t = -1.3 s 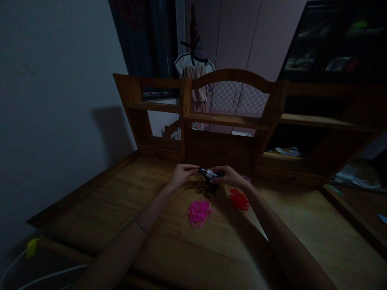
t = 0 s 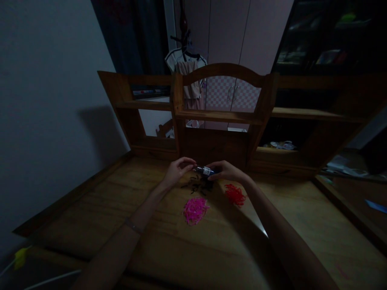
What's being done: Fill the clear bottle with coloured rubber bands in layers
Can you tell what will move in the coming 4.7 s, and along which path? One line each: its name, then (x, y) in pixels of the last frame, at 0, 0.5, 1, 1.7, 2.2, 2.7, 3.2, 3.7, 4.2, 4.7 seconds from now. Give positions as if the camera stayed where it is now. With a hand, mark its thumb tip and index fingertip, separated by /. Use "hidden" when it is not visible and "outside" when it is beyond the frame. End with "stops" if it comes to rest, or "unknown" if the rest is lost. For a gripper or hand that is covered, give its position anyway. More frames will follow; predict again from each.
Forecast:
clear bottle: (207, 171) (207, 165) (214, 158) (220, 160) (219, 161) (217, 164) (210, 173) (207, 175) (205, 173) (204, 171)
bunch of black rubber bands: (201, 184) (201, 184) (201, 184) (206, 184) (202, 184) (199, 181) (196, 181) (196, 182) (194, 184) (193, 185)
left hand: (194, 166)/(195, 163) (186, 159)/(187, 158) (186, 162)/(188, 164) (208, 190)/(212, 177) (205, 186)/(213, 184) (205, 184)/(205, 182) (199, 172)/(197, 169) (198, 170)/(197, 167) (196, 168)/(197, 165) (191, 171)/(201, 163)
right hand: (210, 180)/(205, 169) (211, 174)/(206, 165) (214, 163)/(215, 153) (223, 170)/(221, 161) (222, 172)/(220, 162) (222, 174)/(218, 164) (218, 180)/(213, 172) (212, 183)/(207, 176) (208, 182)/(206, 172) (206, 182)/(205, 174)

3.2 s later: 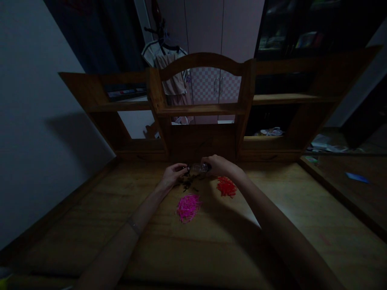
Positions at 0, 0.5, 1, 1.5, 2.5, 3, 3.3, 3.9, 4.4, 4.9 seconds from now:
clear bottle: (200, 168) (197, 171) (195, 169) (193, 168) (189, 163) (188, 164) (189, 164) (189, 161) (191, 156) (147, 156)
left hand: (189, 169)/(188, 167) (188, 167)/(186, 164) (185, 165)/(186, 162) (180, 169)/(190, 160) (174, 161)/(183, 152) (178, 161)/(183, 152) (179, 160)/(181, 153) (170, 158)/(174, 154) (191, 170)/(188, 157) (159, 155)/(151, 154)
right hand: (209, 174)/(203, 167) (203, 179)/(198, 172) (199, 178)/(196, 169) (196, 178)/(195, 170) (189, 173)/(188, 163) (189, 174)/(186, 163) (190, 173)/(188, 161) (191, 171)/(189, 159) (189, 163)/(192, 154) (185, 166)/(181, 165)

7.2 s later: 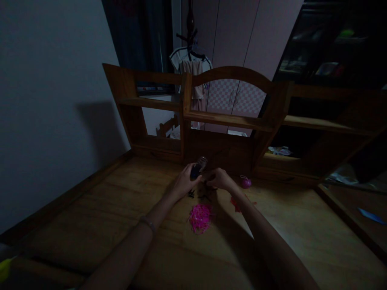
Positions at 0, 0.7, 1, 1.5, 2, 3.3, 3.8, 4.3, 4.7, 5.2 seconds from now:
clear bottle: (198, 168) (204, 175) (205, 174) (205, 175) (206, 174) (191, 163) (192, 163) (206, 174) (204, 173) (191, 162)
bunch of black rubber bands: (205, 188) (212, 166) (211, 165) (211, 169) (211, 170) (201, 192) (203, 191) (216, 166) (209, 166) (199, 190)
left hand: (201, 176)/(199, 166) (207, 184)/(207, 173) (205, 184)/(206, 173) (206, 185)/(207, 172) (206, 184)/(207, 172) (196, 170)/(190, 163) (197, 171)/(190, 163) (206, 183)/(207, 170) (205, 183)/(205, 169) (196, 170)/(190, 161)
right hand: (209, 184)/(207, 182) (215, 165)/(214, 163) (214, 165)/(210, 165) (218, 167)/(210, 168) (218, 165)/(213, 163) (208, 200)/(207, 191) (210, 195)/(209, 192) (219, 162)/(218, 160) (214, 165)/(212, 164) (213, 193)/(210, 176)

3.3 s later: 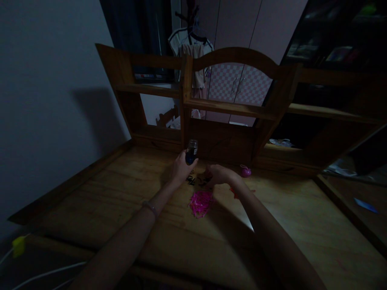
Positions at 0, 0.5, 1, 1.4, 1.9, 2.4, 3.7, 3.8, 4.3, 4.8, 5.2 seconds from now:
clear bottle: (192, 152) (192, 152) (207, 162) (204, 161) (192, 151) (193, 152) (194, 153) (194, 153) (205, 160) stops
bunch of black rubber bands: (201, 180) (203, 179) (217, 154) (209, 154) (199, 178) (200, 177) (200, 177) (205, 172) (211, 150) (207, 152) (207, 154)
left hand: (196, 159)/(191, 152) (197, 160)/(191, 152) (206, 171)/(207, 159) (206, 171)/(206, 158) (197, 158)/(190, 150) (197, 159)/(191, 150) (197, 160)/(192, 152) (198, 161)/(193, 152) (205, 170)/(205, 158) stops
right hand: (208, 187)/(207, 179) (210, 183)/(209, 180) (220, 150)/(219, 149) (214, 153)/(213, 152) (213, 181)/(210, 165) (202, 187)/(203, 179) (204, 180)/(201, 177) (208, 175)/(206, 173) (215, 148)/(214, 145) (213, 151)/(209, 148) (212, 152)/(210, 150)

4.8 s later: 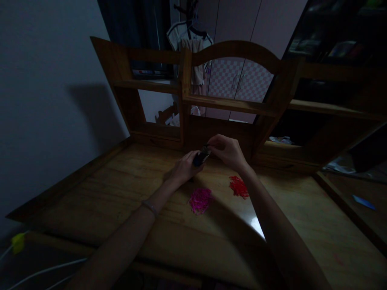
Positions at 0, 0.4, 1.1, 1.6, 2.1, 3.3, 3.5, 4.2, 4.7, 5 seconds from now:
clear bottle: (202, 156) (203, 157) (182, 145) (182, 145) (183, 146) (202, 156) (203, 157) (202, 157) (197, 151) (186, 146)
bunch of black rubber bands: (206, 149) (207, 151) (190, 175) (189, 175) (188, 176) (212, 146) (210, 147) (206, 151) (197, 150) (186, 147)
left hand: (202, 165)/(202, 153) (203, 165)/(203, 154) (191, 151)/(184, 148) (191, 151)/(184, 149) (191, 151)/(184, 149) (201, 165)/(201, 154) (203, 166)/(203, 154) (202, 166)/(202, 154) (200, 160)/(195, 150) (194, 153)/(187, 148)
right hand: (212, 148)/(208, 145) (212, 149)/(209, 147) (210, 152)/(206, 147) (192, 182)/(185, 176) (192, 180)/(184, 182) (216, 145)/(217, 141) (214, 147)/(211, 138) (212, 149)/(206, 147) (217, 143)/(216, 145) (205, 178)/(194, 170)

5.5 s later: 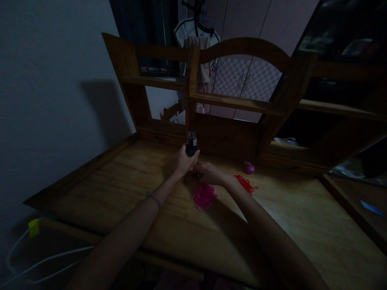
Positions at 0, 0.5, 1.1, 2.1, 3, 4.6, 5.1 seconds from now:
clear bottle: (191, 144) (192, 145) (209, 155) (208, 155) hidden (208, 159) (208, 159)
bunch of black rubber bands: (191, 145) (192, 145) (208, 156) (207, 157) hidden (207, 160) (206, 160)
left hand: (199, 151)/(192, 147) (199, 151)/(193, 148) (208, 165)/(208, 153) (208, 166)/(208, 154) unknown
right hand: (200, 179)/(193, 177) (200, 178)/(198, 178) (221, 141)/(220, 139) (221, 142)/(217, 142) (194, 182)/(191, 181) (221, 155)/(215, 158) (221, 161)/(212, 163)

